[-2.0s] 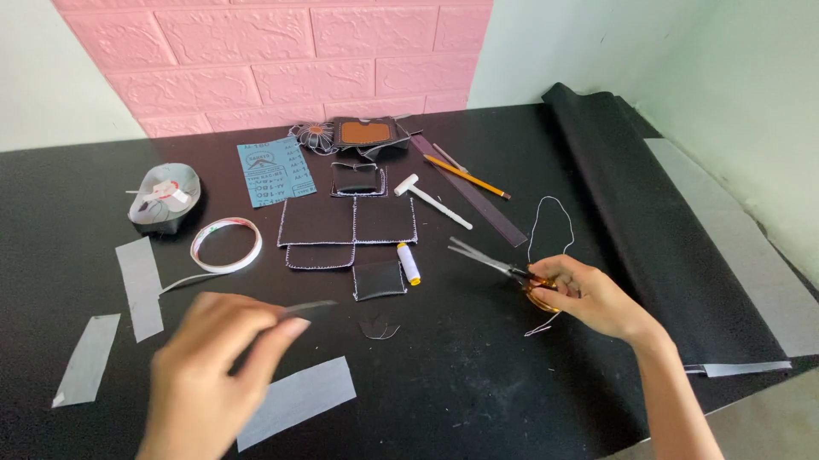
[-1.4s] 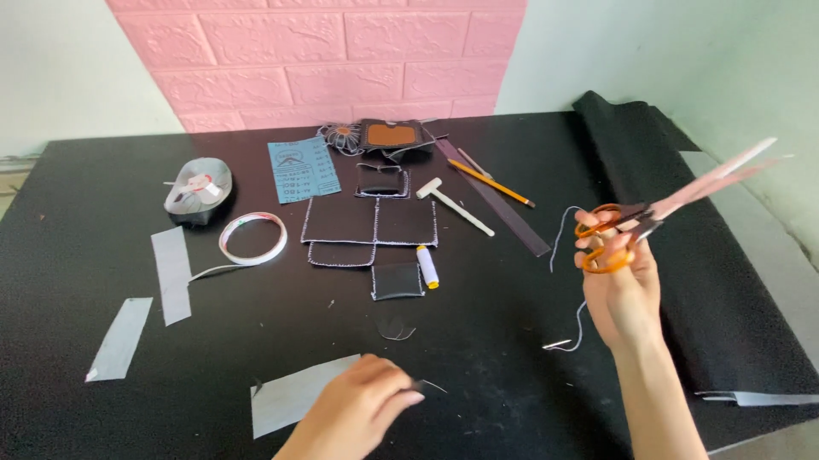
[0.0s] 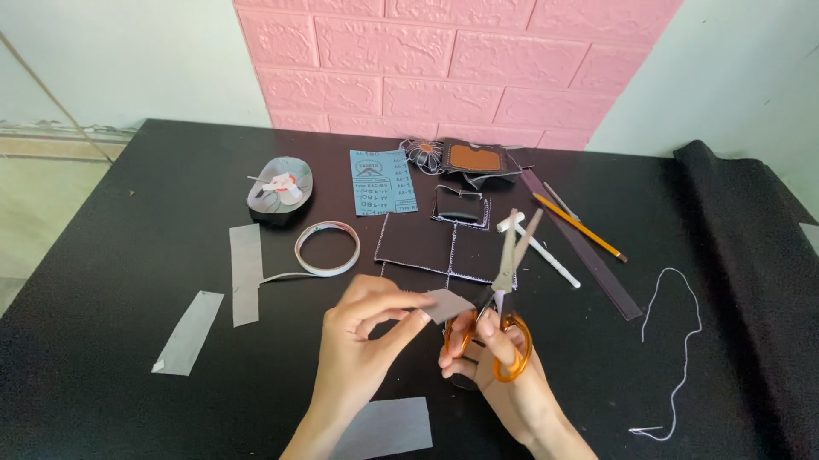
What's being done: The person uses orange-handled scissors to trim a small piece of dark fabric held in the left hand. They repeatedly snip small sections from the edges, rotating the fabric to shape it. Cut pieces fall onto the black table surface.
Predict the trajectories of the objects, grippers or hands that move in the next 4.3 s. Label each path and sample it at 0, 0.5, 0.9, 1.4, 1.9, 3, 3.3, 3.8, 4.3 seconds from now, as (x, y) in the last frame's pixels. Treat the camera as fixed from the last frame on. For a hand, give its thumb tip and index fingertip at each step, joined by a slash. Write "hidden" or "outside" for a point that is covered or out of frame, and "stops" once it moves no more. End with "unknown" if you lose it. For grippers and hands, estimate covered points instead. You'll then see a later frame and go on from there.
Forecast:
orange-handled scissors: (502, 291) (534, 302) (531, 287) (458, 330) (448, 341) (433, 348) (433, 346) (384, 375) (349, 401)
small dark fabric piece with grey backing: (445, 305) (454, 305) (417, 279) (418, 272) (424, 280) (413, 288) (413, 289) (353, 316) (298, 349)
left hand: (426, 315)/(432, 302) (454, 337)/(433, 267) (411, 298)/(411, 290) (415, 298)/(415, 287) (426, 309)/(426, 302) (405, 300)/(396, 273) (407, 304)/(396, 270) (345, 331)/(335, 292) (288, 362)/(286, 325)
right hand: (481, 315)/(455, 335) (474, 325)/(472, 328) (540, 318)/(480, 330) (468, 375)/(437, 385) (454, 381)/(415, 365) (442, 385)/(410, 385) (441, 384)/(409, 385) (378, 408)/(400, 437) (354, 443)/outside

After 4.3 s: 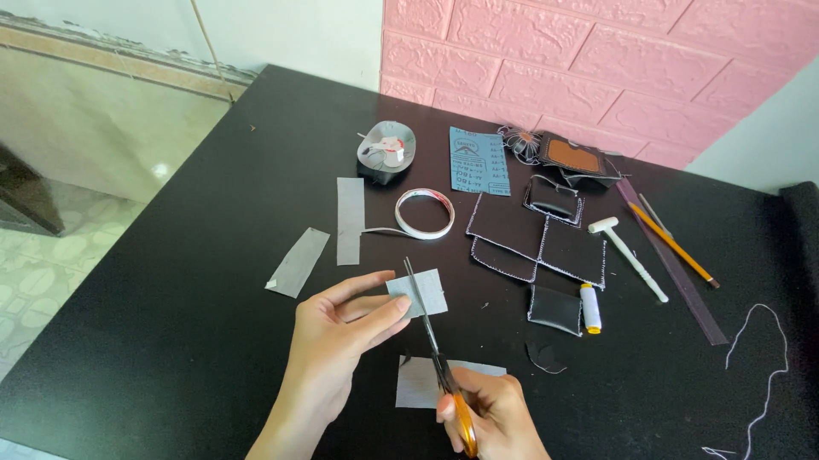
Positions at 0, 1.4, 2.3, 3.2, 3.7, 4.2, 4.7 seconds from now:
orange-handled scissors: (436, 355) (534, 311) (527, 314) (524, 318) (524, 321) (520, 325) (523, 329)
small dark fabric piece with grey backing: (408, 295) (527, 238) (520, 261) (507, 263) (504, 264) (500, 267) (500, 274)
left hand: (405, 303)/(395, 272) (525, 255)/(513, 235) (520, 278)/(512, 269) (507, 269)/(501, 258) (501, 265)/(499, 254) (497, 266)/(496, 253) (498, 275)/(498, 262)
right hand: (441, 393)/(439, 418) (550, 337)/(480, 316) (542, 356)/(490, 365) (536, 354)/(523, 389) (532, 353)/(537, 395) (513, 360)/(537, 395) (532, 364)/(531, 393)

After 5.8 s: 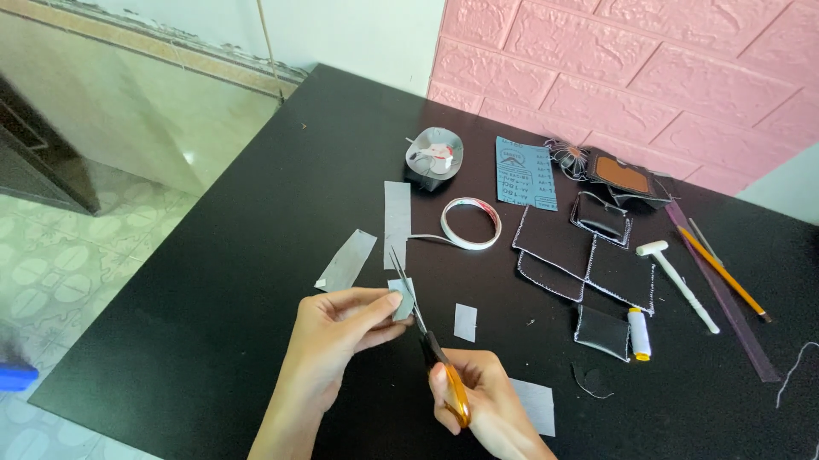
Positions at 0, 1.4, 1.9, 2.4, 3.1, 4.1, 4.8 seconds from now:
orange-handled scissors: (426, 336) (518, 327) stops
small dark fabric piece with grey backing: (402, 299) (521, 255) (522, 264) (523, 261) (513, 259) (511, 265) (509, 269)
left hand: (398, 302)/(402, 291) (515, 267)/(498, 233) (518, 279)/(500, 247) (514, 277)/(504, 248) (513, 280)/(506, 263) (506, 277)/(502, 268) (504, 274)/(500, 263)
right hand: (431, 361)/(446, 404) (543, 362)/(477, 357) (542, 365)/(476, 361) (545, 361)/(490, 367) (534, 361)/(499, 377) (532, 355)/(522, 393) (533, 365)/(525, 397)

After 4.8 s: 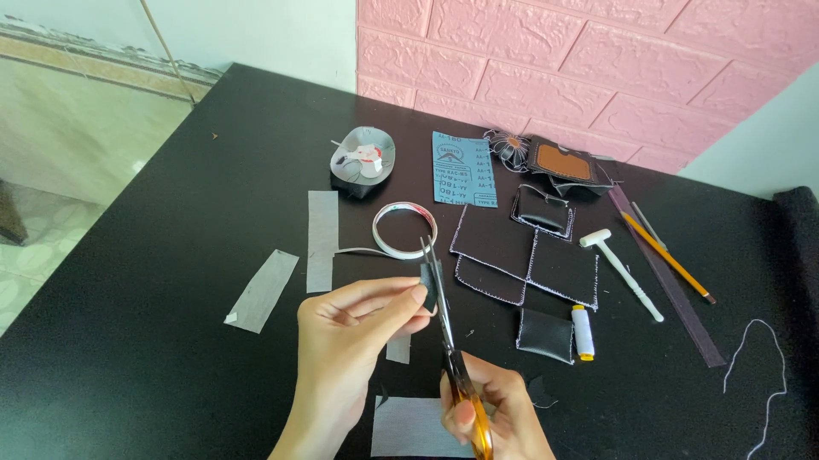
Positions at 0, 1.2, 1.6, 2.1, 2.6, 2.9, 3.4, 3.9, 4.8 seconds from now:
orange-handled scissors: (450, 349) (453, 354) (454, 358) (418, 374) (368, 394) (355, 393) (344, 388) (335, 374) (408, 383)
small dark fabric piece with grey backing: (429, 287) (425, 299) (427, 311) (386, 326) (329, 352) (318, 351) (310, 346) (306, 333) (379, 326)
left hand: (421, 295)/(420, 280) (417, 302)/(419, 280) (422, 313)/(424, 295) (375, 328)/(384, 307) (322, 347)/(331, 334) (313, 348)/(321, 337) (302, 339)/(315, 331) (300, 350)/(306, 316) (369, 335)/(376, 326)
right hand: (454, 398)/(458, 424) (463, 409)/(461, 418) (468, 413)/(459, 417) (430, 427)/(430, 437) (369, 447)/(386, 454) (346, 443)/(372, 459) (332, 436)/outside (333, 418)/(349, 457) (415, 429)/(368, 412)

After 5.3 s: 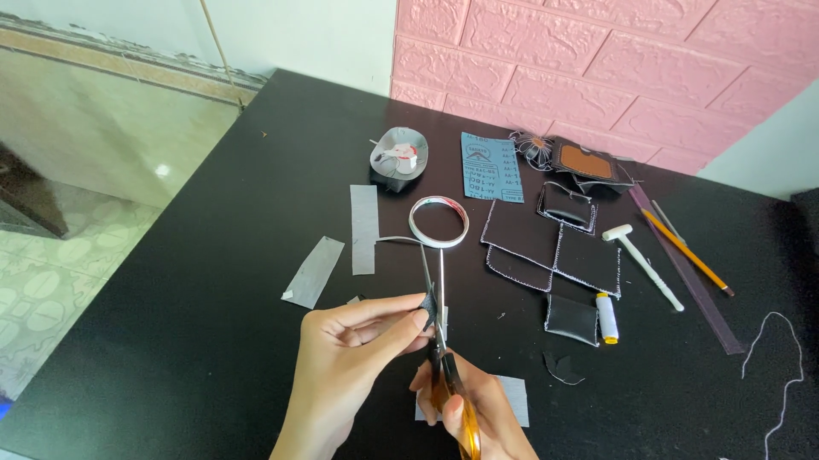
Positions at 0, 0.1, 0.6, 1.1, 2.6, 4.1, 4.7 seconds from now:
orange-handled scissors: (443, 351) (441, 351) (437, 352) (420, 354) (649, 411) (482, 377) (410, 381)
small dark fabric piece with grey backing: (427, 308) (426, 307) (420, 313) (397, 313) (482, 338) (467, 328) (389, 327)
left hand: (421, 320)/(423, 293) (421, 318)/(423, 293) (413, 324)/(415, 295) (387, 325)/(389, 299) (479, 349)/(485, 329) (466, 348)/(464, 336) (380, 347)/(380, 332)
right hand: (455, 389)/(412, 393) (454, 390)/(415, 399) (448, 399)/(448, 436) (423, 393)/(432, 424) (675, 455)/(613, 451) (494, 433)/(455, 432) (412, 431)/(433, 455)

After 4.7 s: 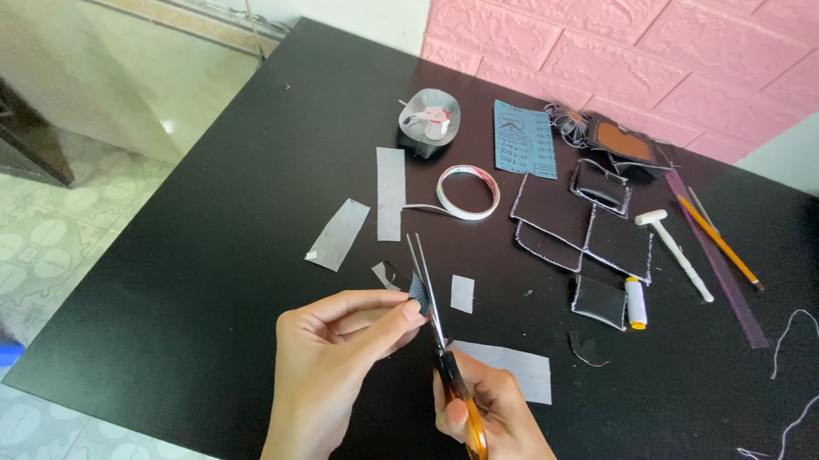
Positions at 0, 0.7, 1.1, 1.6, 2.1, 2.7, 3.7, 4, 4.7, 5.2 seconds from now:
orange-handled scissors: (443, 349) (447, 325) (563, 349) (681, 428) (690, 427) (663, 408) (631, 291) (609, 294) (651, 286) (597, 301)
small dark fabric piece with grey backing: (418, 294) (377, 276) (438, 297) (528, 314) (528, 314) (528, 314) (528, 314) (528, 314) (528, 314) hidden
small rectangular dark fabric piece with grey backing: (462, 294) (462, 294) (462, 294) (462, 294) (462, 294) (479, 288) (575, 296) (557, 278) (553, 261) (551, 253)
left hand: (413, 312)/(411, 298) (371, 293)/(371, 276) (425, 307)/(426, 279) (511, 308)/(513, 290) (403, 284)/(412, 264) (471, 292)/(466, 284) (575, 302)/(569, 270) (549, 274)/(550, 261) (547, 280)/(547, 268) (539, 267)/(538, 254)
right hand: (449, 399)/(459, 424) (474, 353)/(443, 386) (610, 395)/(538, 412) outside outside (648, 451)/(638, 437) (569, 311)/(575, 312) (636, 323)/(545, 320) (628, 303)/(581, 312) (637, 336)/(527, 322)

